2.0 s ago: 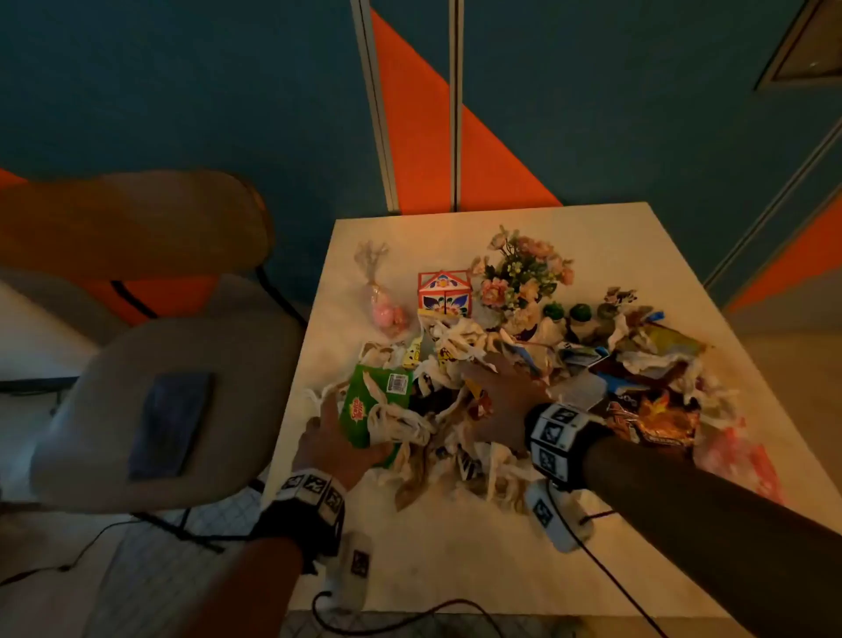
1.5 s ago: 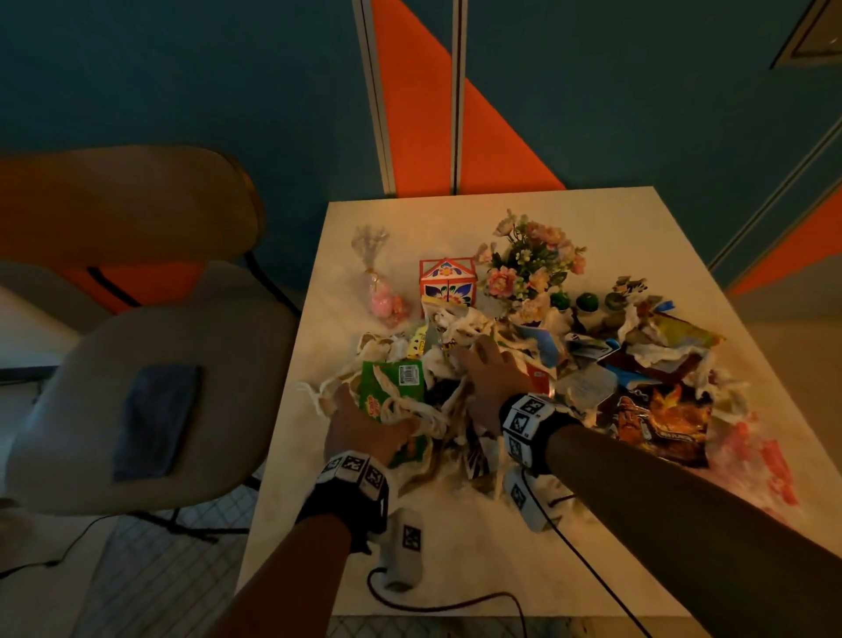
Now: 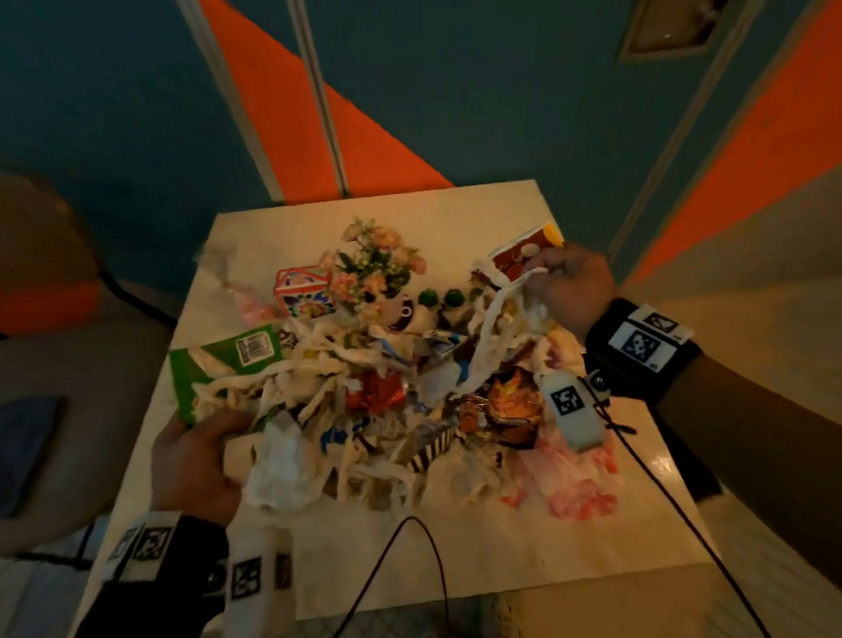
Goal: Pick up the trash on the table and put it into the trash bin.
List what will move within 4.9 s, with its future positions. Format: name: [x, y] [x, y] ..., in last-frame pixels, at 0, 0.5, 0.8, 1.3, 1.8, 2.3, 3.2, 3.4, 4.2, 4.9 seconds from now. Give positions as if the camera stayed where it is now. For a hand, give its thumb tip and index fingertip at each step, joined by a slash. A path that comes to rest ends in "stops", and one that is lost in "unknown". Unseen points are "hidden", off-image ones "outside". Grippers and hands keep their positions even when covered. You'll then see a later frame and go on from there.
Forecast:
green carton with paper strips: [226, 371] [484, 294] [689, 308] [662, 385] [650, 419] hidden hidden hidden hidden hidden
red box with paper strip: [521, 255] [724, 244] [747, 306] [708, 388] [673, 422] [632, 431] stops
purple snack bag: [504, 403] [504, 403] [504, 403] [504, 403] [504, 403] [504, 403] [504, 403] [504, 403] [511, 401] [435, 333]
red and yellow Cheezy bag: [531, 323] [531, 323] [531, 323] [531, 323] [531, 323] [531, 323] [531, 323] [531, 323] [523, 320] [538, 308]
left hand: [259, 416]/[259, 394] [490, 339]/[502, 344] [689, 340]/[688, 329] [678, 404]/[646, 388] [649, 432]/[606, 421] [648, 380]/[638, 379] [464, 362]/[465, 366] [470, 388]/[460, 382] [500, 426]/[500, 384] [386, 362]/[380, 335]
right hand: [524, 278]/[521, 287] [746, 266]/[744, 270] [788, 317]/[782, 325] [750, 388]/[749, 394] [709, 417]/[701, 422] [686, 414]/[673, 407] [574, 390]/[562, 377] [551, 400]/[542, 374] [529, 354]/[503, 336] [573, 308]/[551, 284]

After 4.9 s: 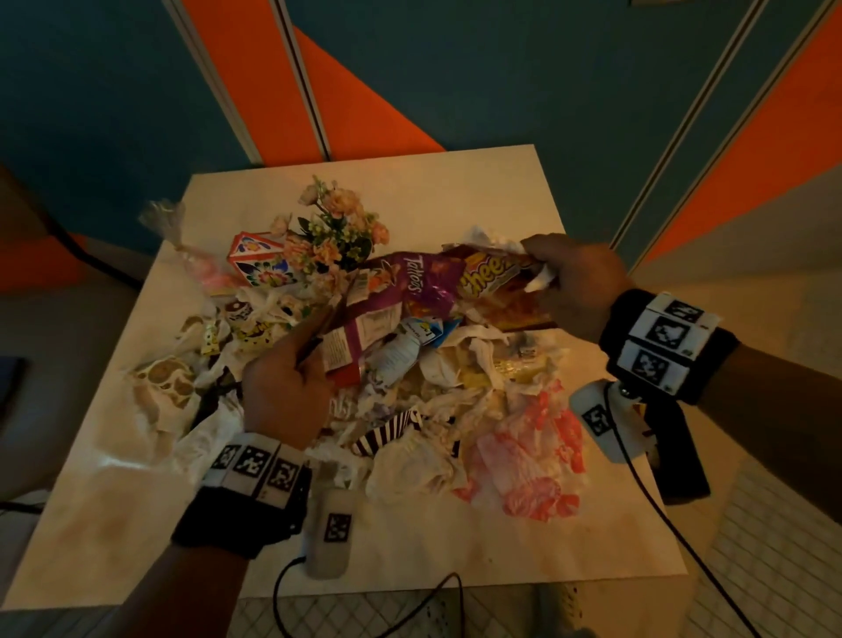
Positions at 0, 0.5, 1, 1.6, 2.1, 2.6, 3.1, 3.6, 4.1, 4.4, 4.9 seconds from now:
purple snack bag: [382, 309] [456, 265] [683, 393] [616, 416] hidden hidden hidden hidden hidden hidden hidden
red and yellow Cheezy bag: [500, 285] [673, 291] [712, 429] [678, 443] [659, 428] [654, 440] stops
red and white plastic bag: [524, 458] [524, 458] [524, 458] [524, 458] [524, 458] [524, 458] [524, 458] [515, 471] [505, 458] [532, 430] [538, 428]
crumpled white tissue: [410, 467] [410, 467] [410, 467] [410, 467] [410, 467] [410, 467] [419, 461] [428, 455] [437, 449] [426, 461] [426, 468]
left hand: [315, 340]/[314, 309] [412, 294]/[387, 274] [691, 384]/[671, 373] [643, 431]/[606, 436] unknown
right hand: [537, 288]/[515, 258] [731, 295]/[707, 258] [739, 410]/[726, 402] [701, 423]/[689, 407] [689, 409]/[680, 401] [699, 403]/[691, 378] [617, 390]/[600, 353] [543, 503]/[499, 420] [511, 467]/[510, 455] [525, 417]/[530, 408] [555, 405]/[522, 394]

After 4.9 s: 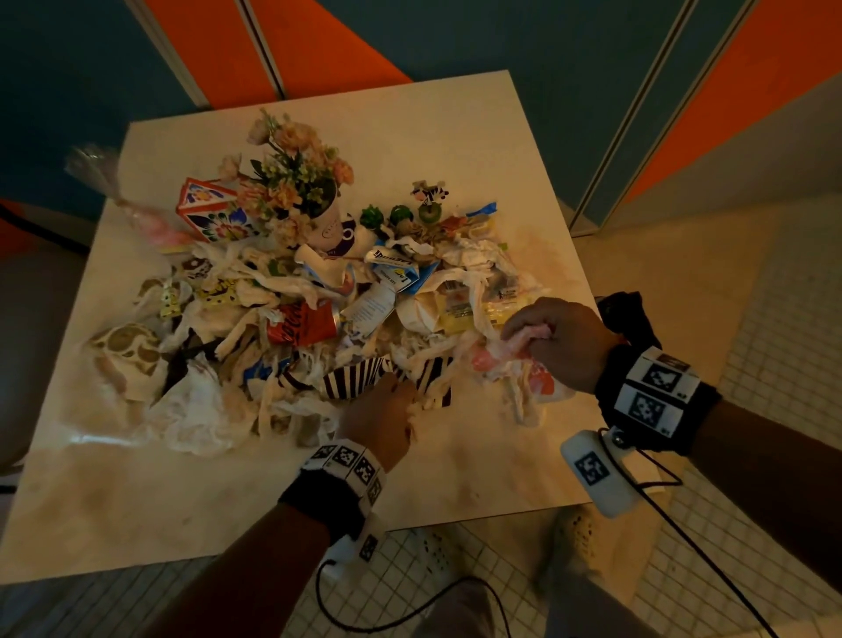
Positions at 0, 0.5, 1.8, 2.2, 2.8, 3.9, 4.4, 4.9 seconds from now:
red and white plastic bag: [520, 366] [544, 358] [777, 339] [717, 317] [608, 287] stops
crumpled white tissue: [410, 414] [354, 338] [644, 367] hidden hidden hidden hidden hidden
flattened white and blue carton: [372, 305] [372, 305] hidden hidden hidden [424, 270] [405, 249] [381, 246]
orange and yellow snack wrapper: [484, 309] [484, 309] [484, 309] [484, 309] [484, 309] [484, 309] [468, 273] [483, 211]
left hand: [405, 419]/[413, 386] [329, 349]/[322, 342] [638, 338]/[626, 343] [632, 359]/[601, 337] [650, 255]/[643, 259] [433, 287]/[426, 231] [409, 278]/[400, 227] [374, 261]/[366, 217]
right hand: [536, 341]/[503, 333] [552, 322]/[531, 325] [707, 372]/[695, 378] [662, 353]/[648, 346] [645, 335]/[643, 322] [477, 319]/[468, 261] [477, 305]/[462, 274] [487, 232]/[472, 213]

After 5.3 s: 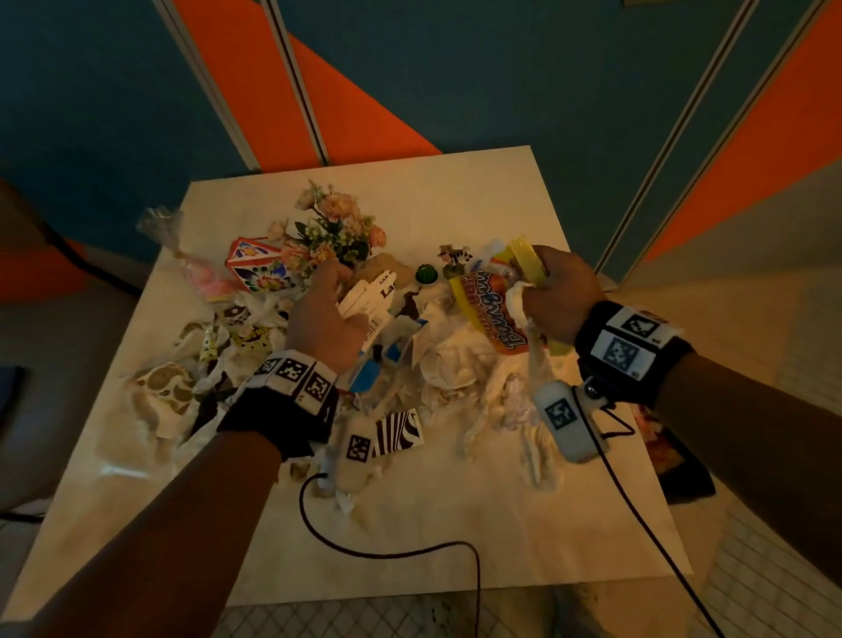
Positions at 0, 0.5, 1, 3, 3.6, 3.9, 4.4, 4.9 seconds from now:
flattened white and blue carton: [371, 316] [504, 257] [717, 324] hidden [592, 422] hidden hidden hidden
orange and yellow snack wrapper: [497, 303] [653, 301] [771, 375] hidden [620, 439] [644, 430] [642, 438] [642, 438]
left hand: [361, 312]/[349, 274] [491, 246]/[477, 200] [705, 311]/[712, 279] [680, 324]/[668, 327] [680, 334]/[683, 323] [683, 330]/[684, 318] [546, 353]/[560, 340] [514, 362]/[518, 352]
right hand: [506, 289]/[499, 273] [677, 288]/[652, 271] [807, 369]/[781, 343] [656, 429]/[645, 402] [612, 456]/[612, 426] [631, 421]/[636, 399] [675, 303]/[672, 298] [628, 308]/[627, 302]

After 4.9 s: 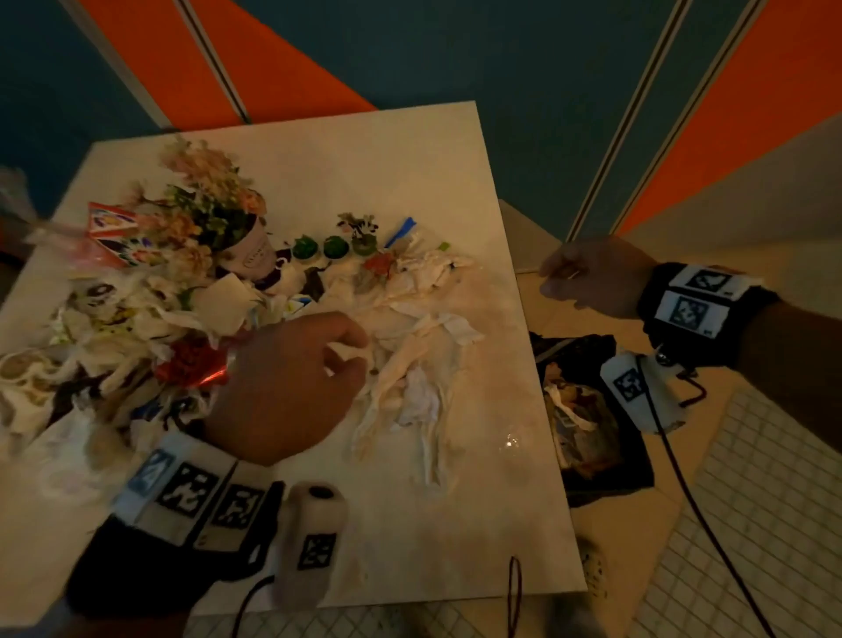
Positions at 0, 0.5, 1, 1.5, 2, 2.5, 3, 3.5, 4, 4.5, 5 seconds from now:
small blue and white carton: hidden [294, 322] [294, 322] [309, 313] [244, 307] [241, 287] [708, 360] [600, 410] [534, 403] hidden hidden
crumpled white paper: hidden hidden [339, 354] [329, 385] [329, 358] [409, 289] [834, 403] [754, 429] [621, 418] [583, 409] [584, 408]
left hand: [367, 354]/[374, 341] [372, 399]/[378, 365] [254, 351]/[259, 281] [302, 340]/[308, 302] [226, 315]/[215, 277] [227, 295]/[215, 254] [728, 369]/[712, 327] [605, 408]/[573, 381] [562, 435]/[542, 421] [567, 424]/[548, 416] [580, 392]/[544, 384]
right hand: [538, 287]/[542, 279] [488, 332]/[485, 312] [376, 388]/[373, 324] [338, 427]/[328, 344] [340, 361]/[339, 346] [408, 279]/[413, 278] [841, 390]/outside [754, 421]/[768, 418] [635, 420]/[625, 410] [595, 409]/[581, 386] [588, 421]/[574, 375]

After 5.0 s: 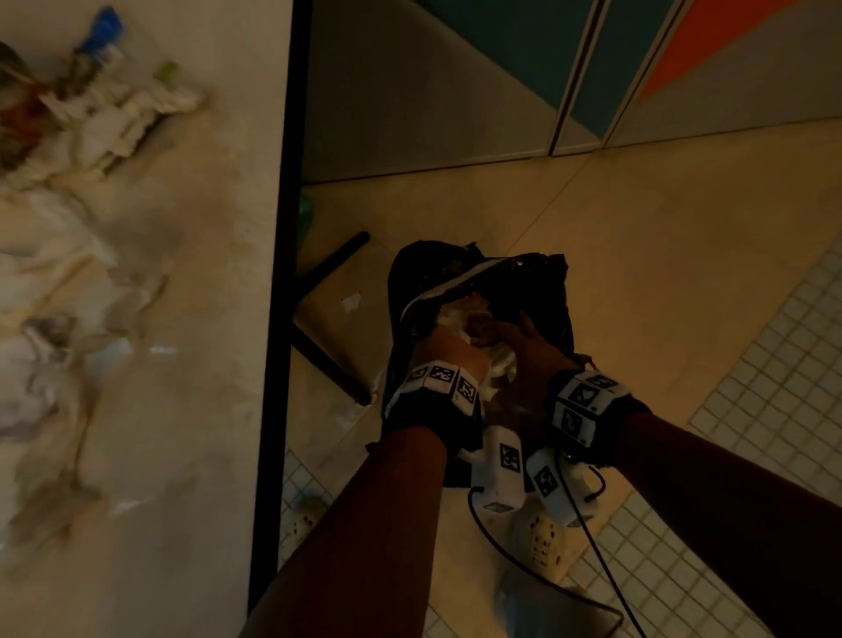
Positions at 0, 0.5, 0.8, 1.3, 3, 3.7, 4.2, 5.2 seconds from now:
crumpled white paper: [497, 366] [422, 427] [215, 594] [215, 594] [215, 594] [215, 594] [215, 594] hidden
bunch of white paper scraps: hidden outside outside outside outside outside [478, 329] hidden
left hand: [479, 347]/[438, 329] [484, 183]/[478, 202] unknown
right hand: [497, 385]/[494, 314] [560, 380]/[536, 343] unknown

